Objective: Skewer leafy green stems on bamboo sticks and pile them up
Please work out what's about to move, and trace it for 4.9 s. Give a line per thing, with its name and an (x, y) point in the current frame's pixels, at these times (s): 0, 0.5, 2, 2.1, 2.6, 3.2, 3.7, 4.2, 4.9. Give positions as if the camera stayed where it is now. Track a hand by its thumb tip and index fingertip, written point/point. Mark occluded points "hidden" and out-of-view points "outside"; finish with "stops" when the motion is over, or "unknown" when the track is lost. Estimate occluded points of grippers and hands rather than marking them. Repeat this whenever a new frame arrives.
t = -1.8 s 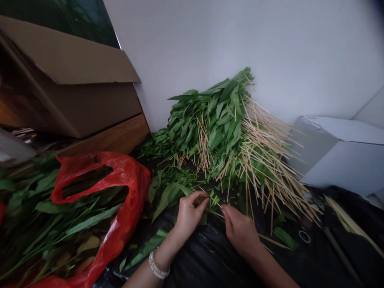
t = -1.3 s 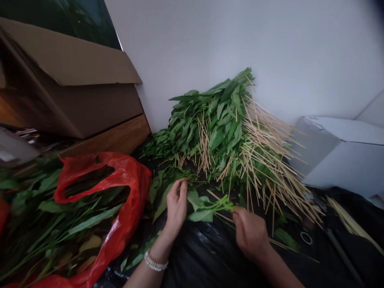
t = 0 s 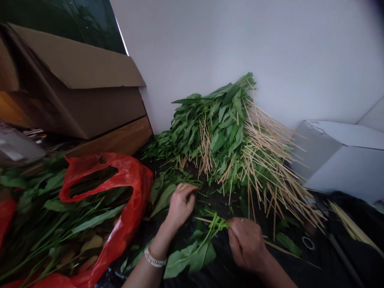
bamboo skewer with leafy greens: (211, 229) (209, 228) (212, 208) stops
leafy green stem: (185, 190) (192, 203) (190, 196) (190, 196) (191, 196) (190, 197) (192, 199) (193, 202) (201, 211)
left hand: (191, 193)/(201, 190) (209, 205)/(213, 204) (201, 191)/(201, 188) (201, 191)/(201, 187) (201, 191)/(200, 188) (201, 192)/(199, 188) (202, 194)/(200, 191) (201, 193)/(199, 192) (210, 203)/(207, 201)
right hand: (231, 232)/(226, 235) (229, 232)/(223, 234) (230, 217)/(223, 209) (230, 217)/(223, 209) (229, 216)/(222, 209) (230, 217)/(223, 209) (230, 218)/(222, 210) stops

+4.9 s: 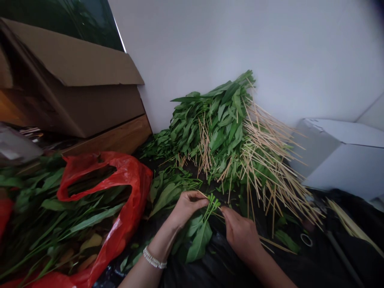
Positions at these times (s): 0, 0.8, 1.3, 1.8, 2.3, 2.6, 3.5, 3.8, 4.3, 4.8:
bamboo skewer with leafy greens: (210, 208) (204, 218) (205, 215) (209, 208) stops
leafy green stem: hidden hidden (176, 187) (189, 194) (189, 195) (189, 195) (192, 200) (194, 202) (195, 204) (196, 204)
left hand: (209, 201)/(206, 200) (192, 189)/(194, 178) (184, 184)/(186, 178) (197, 187)/(198, 186) (199, 189)/(201, 188) (200, 189)/(201, 189) (201, 191)/(201, 190) (201, 192)/(202, 193) (202, 195)/(202, 194) (204, 195)/(205, 193)
right hand: (229, 217)/(219, 210) (223, 224)/(220, 229) (223, 221)/(221, 227) (227, 216)/(219, 208) stops

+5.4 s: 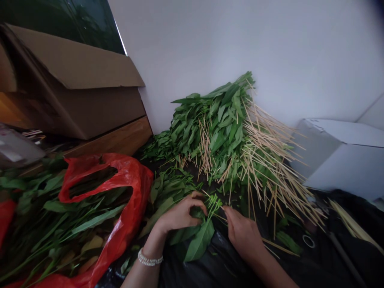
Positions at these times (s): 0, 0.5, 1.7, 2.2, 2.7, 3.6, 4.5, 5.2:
bamboo skewer with leafy greens: (211, 208) (210, 208) (207, 209) (208, 209) (207, 209) (205, 213) (202, 220) (206, 211)
leafy green stem: hidden (196, 209) (191, 203) (191, 203) (191, 203) (196, 209) hidden hidden
left hand: (201, 223)/(209, 216) (204, 217)/(207, 213) (199, 192)/(199, 190) (200, 194)/(199, 192) (201, 194)/(199, 190) (203, 200)/(204, 195) (199, 193)/(203, 190) (199, 192)/(199, 186)
right hand: (230, 216)/(221, 209) (230, 216)/(221, 209) (229, 218)/(219, 209) (229, 218)/(220, 210) (229, 219)/(219, 210) (224, 221)/(217, 219) (222, 227)/(218, 231) (226, 220)/(218, 216)

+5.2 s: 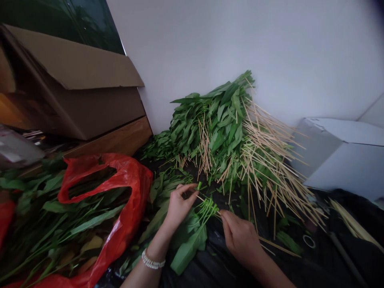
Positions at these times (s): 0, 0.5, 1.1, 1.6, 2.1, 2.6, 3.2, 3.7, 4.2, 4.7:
bamboo skewer with leafy greens: (206, 211) (209, 208) (209, 208) (208, 209) (208, 210) (207, 211) (199, 224) (199, 224) (203, 215) (209, 207)
leafy green stem: (191, 194) (193, 198) (193, 199) (194, 202) (195, 204) (196, 206) hidden hidden hidden hidden
left hand: (198, 192)/(198, 186) (199, 191)/(200, 189) (200, 192)/(200, 191) (201, 195)/(200, 194) (201, 196)/(198, 195) (201, 200)/(199, 198) (191, 185)/(196, 185) (199, 200)/(206, 186) (199, 192)/(202, 190) (198, 190)/(200, 186)
right hand: (226, 220)/(218, 216) (228, 217)/(220, 210) (228, 218)/(220, 210) (229, 219)/(219, 210) (227, 219)/(219, 212) (228, 220)/(218, 213) (219, 230)/(218, 237) (218, 230)/(216, 235) (222, 224)/(216, 225) (227, 218)/(220, 212)

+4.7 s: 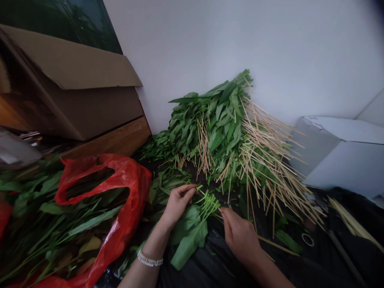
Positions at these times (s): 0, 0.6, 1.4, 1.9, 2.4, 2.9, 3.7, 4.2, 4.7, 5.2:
bamboo skewer with leafy greens: (208, 206) (207, 207) (207, 207) (207, 207) (208, 207) (208, 207) (196, 227) (199, 229) (207, 209) (208, 207)
leafy green stem: hidden hidden hidden hidden hidden hidden hidden (189, 201) (187, 194) (190, 196)
left hand: (197, 190)/(199, 186) (198, 190)/(198, 188) (198, 191)/(198, 190) (199, 193)/(200, 190) (199, 194)/(198, 193) (200, 195)/(200, 194) (193, 190)/(198, 189) (206, 203)/(213, 200) (196, 190)/(197, 187) (199, 192)/(200, 191)
right hand: (226, 217)/(219, 212) (226, 217)/(218, 213) (226, 217)/(218, 214) (226, 217)/(218, 213) (226, 217)/(218, 213) (226, 217)/(219, 215) (216, 233)/(215, 240) (217, 232)/(216, 239) (226, 218)/(218, 211) (227, 217)/(218, 209)

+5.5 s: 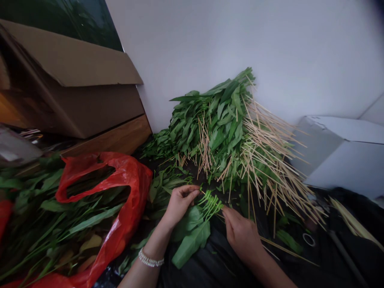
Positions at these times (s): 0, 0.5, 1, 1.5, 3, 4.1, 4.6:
bamboo skewer with leafy greens: (209, 206) (209, 206) (209, 206) (209, 207) (201, 217) (207, 209) (208, 205)
left hand: (200, 191)/(201, 190) (200, 193)/(201, 191) (200, 193)/(201, 191) (203, 196)/(206, 195) (197, 185)/(199, 181) (191, 185)/(193, 181) (198, 189)/(200, 187)
right hand: (228, 217)/(219, 209) (229, 217)/(219, 208) (228, 217)/(219, 208) (229, 218)/(219, 210) (221, 225)/(214, 226) (225, 219)/(217, 211) (229, 217)/(219, 205)

